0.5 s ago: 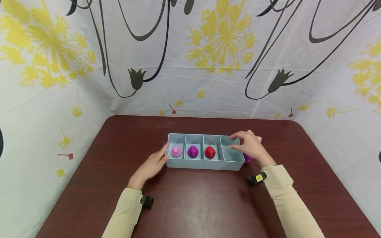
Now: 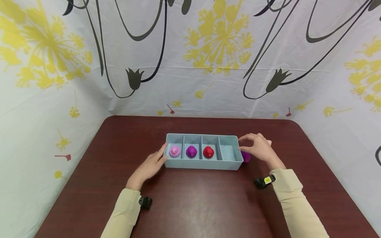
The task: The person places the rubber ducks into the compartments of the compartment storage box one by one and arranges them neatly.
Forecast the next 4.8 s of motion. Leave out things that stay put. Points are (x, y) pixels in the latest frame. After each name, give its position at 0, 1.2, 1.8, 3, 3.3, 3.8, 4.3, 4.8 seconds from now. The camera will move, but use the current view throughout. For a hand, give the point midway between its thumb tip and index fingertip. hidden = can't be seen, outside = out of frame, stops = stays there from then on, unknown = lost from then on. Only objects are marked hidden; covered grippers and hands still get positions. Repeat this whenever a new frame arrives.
purple rubber duck: (246, 157) (246, 157) (246, 155) (246, 143) (244, 142) (241, 142) (237, 143) (231, 146)
right hand: (243, 145) (249, 157) (250, 156) (251, 145) (250, 143) (247, 143) (242, 144) (237, 148)

